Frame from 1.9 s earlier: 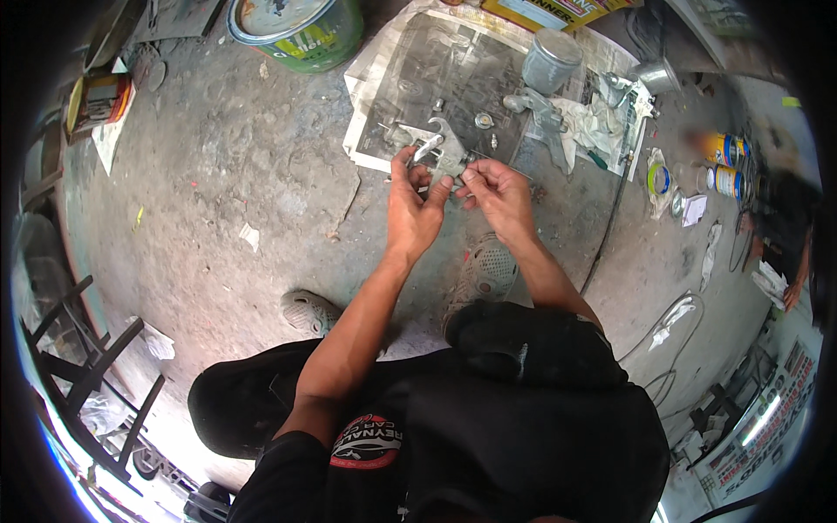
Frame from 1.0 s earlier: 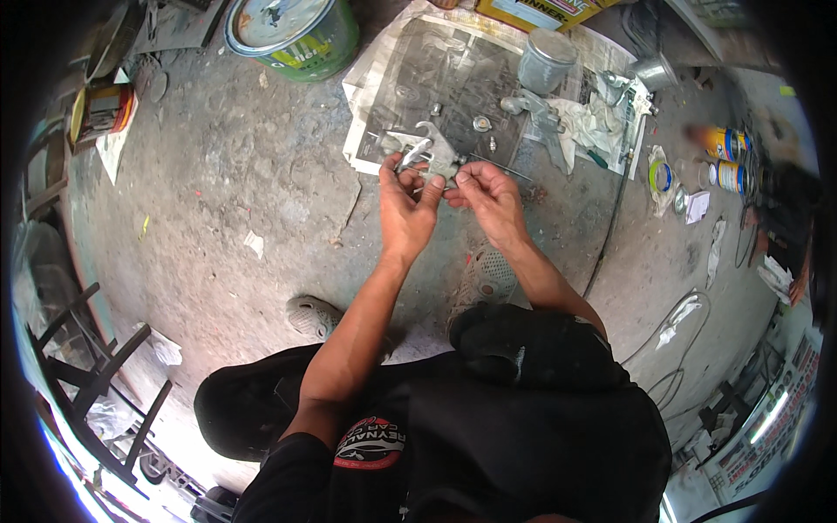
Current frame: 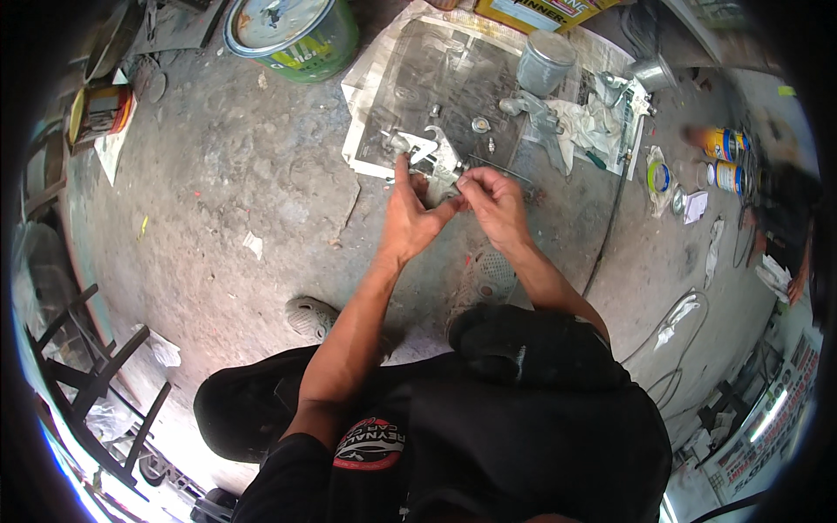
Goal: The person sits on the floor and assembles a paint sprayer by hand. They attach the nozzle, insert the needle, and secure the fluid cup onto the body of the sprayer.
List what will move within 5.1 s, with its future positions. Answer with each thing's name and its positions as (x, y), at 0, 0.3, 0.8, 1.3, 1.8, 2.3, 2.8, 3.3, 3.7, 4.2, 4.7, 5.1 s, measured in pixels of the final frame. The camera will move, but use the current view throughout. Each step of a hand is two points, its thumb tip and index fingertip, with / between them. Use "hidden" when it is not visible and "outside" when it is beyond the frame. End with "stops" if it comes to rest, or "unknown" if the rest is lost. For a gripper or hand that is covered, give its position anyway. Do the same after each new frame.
silver spray gun body: (439, 162) (434, 166) (424, 171) (422, 163) (423, 168) (417, 162) (405, 146) (402, 146) (412, 148) (414, 146) (427, 148) (408, 142)
left hand: (455, 203)/(406, 164) (430, 209)/(400, 152) (425, 204)/(398, 159) (429, 194)/(401, 162) (431, 196)/(406, 170) (424, 197)/(395, 151) (422, 177)/(372, 124) (432, 174)/(378, 129) (445, 181)/(391, 132) (444, 182)/(398, 137) (452, 190)/(415, 145) (440, 177)/(395, 137)
right hand: (461, 180)/(456, 182) (453, 190)/(450, 190) (445, 192)/(441, 190) (447, 187)/(442, 183) (443, 188)/(441, 185) (464, 164)/(462, 167) (509, 123)/(508, 117) (453, 183)/(453, 173) (454, 182)/(454, 174) (458, 181)/(457, 173) (456, 173)/(452, 178) (492, 153)/(502, 144)

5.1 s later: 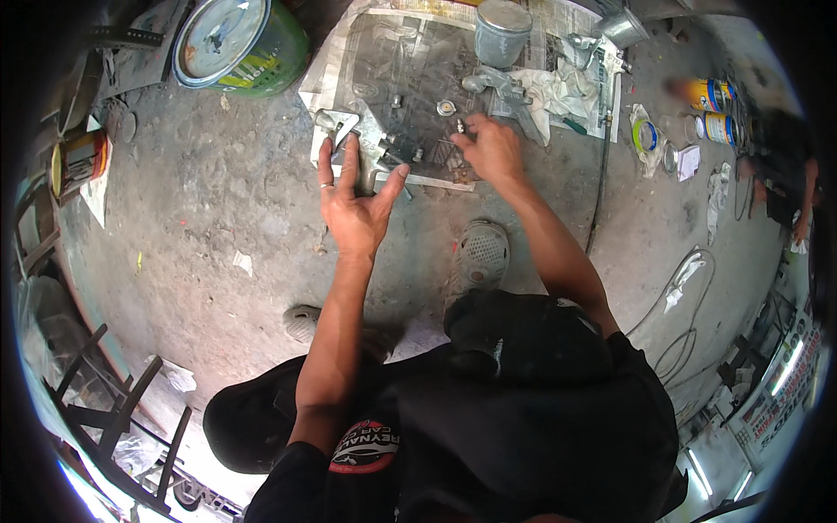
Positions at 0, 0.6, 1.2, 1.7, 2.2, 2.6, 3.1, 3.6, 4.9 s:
silver spray gun body: (366, 140) (342, 136) (338, 142) (343, 137) (355, 138) (365, 139) stops
small metal adjustment knob: (418, 154) (418, 154) (408, 155) (396, 152) (403, 155) (402, 153) (405, 152) (395, 154) (395, 154)
left hand: (405, 169)/(353, 137) (375, 159)/(326, 142) (375, 161)/(327, 146) (366, 167)/(335, 143) (376, 167)/(341, 142) (382, 169)/(352, 141) (388, 170)/(356, 141) (386, 167)/(342, 140) (378, 159)/(353, 150)
right hand: (462, 135)/(471, 123) (442, 119)/(444, 108) (416, 159)/(413, 150) (408, 151)/(402, 143) (408, 165)/(407, 147) (409, 162)/(407, 144) (409, 161)/(414, 144) (402, 164)/(407, 147) (403, 162)/(405, 151)

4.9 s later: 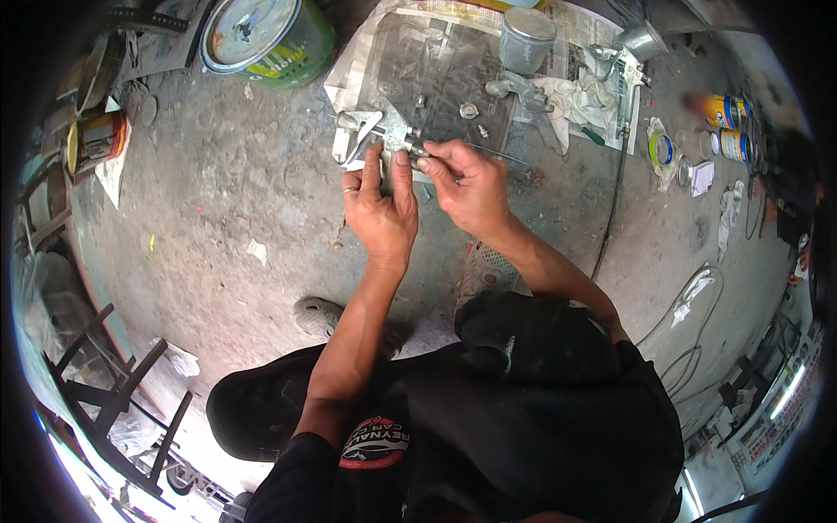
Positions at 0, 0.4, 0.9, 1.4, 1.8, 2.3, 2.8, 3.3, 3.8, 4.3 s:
silver spray gun body: (392, 135) (390, 136) (392, 133) (389, 132) (394, 132) (408, 132) (405, 134) (407, 133) (463, 137) (457, 148)
small metal adjustment knob: (421, 152) (417, 151) (419, 151) (418, 153) (422, 154) (431, 153) (430, 157) (429, 155) (493, 149) (491, 161)
left hand: (402, 156)/(378, 146) (397, 159)/(372, 149) (401, 159)/(373, 145) (395, 159)/(368, 145) (399, 159)/(374, 144) (408, 162)/(384, 145) (404, 161)/(383, 146) (401, 162)/(383, 148) (450, 187)/(448, 182) (386, 151)/(413, 160)
right hand: (426, 161)/(429, 150) (421, 157)/(422, 152) (425, 147)/(424, 165) (431, 137)/(415, 173) (427, 146)/(421, 171) (437, 146)/(436, 171) (432, 151)/(443, 171) (427, 158)/(431, 171) (454, 147)/(427, 146) (453, 161)/(426, 173)

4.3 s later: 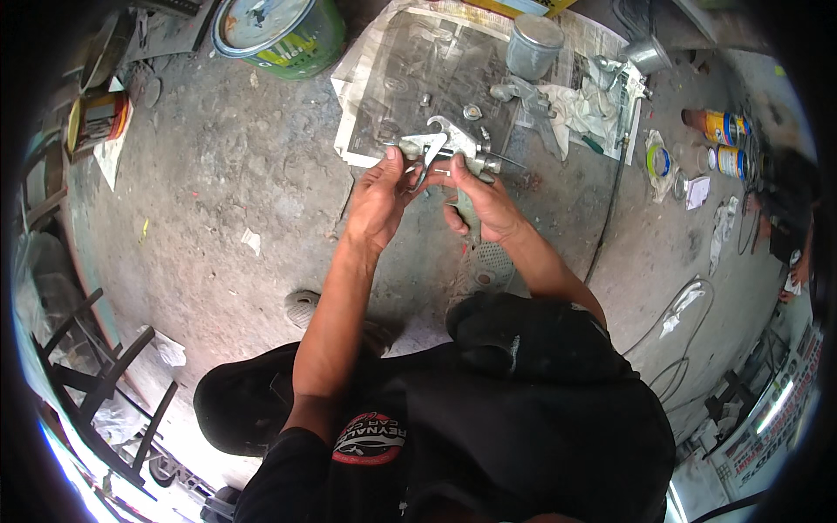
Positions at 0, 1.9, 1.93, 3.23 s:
silver spray gun body: (460, 146) (466, 157) (465, 157) (454, 163)
small metal adjustment knob: (493, 161) (495, 177) (495, 177) (487, 180)
left hand: (390, 145)/(416, 156) (395, 153)/(401, 146) (394, 153)/(401, 147) (389, 154)/(396, 157)
right hand: (456, 158)/(428, 169) (464, 160)/(441, 191) (462, 161)/(439, 190) (460, 169)/(422, 188)

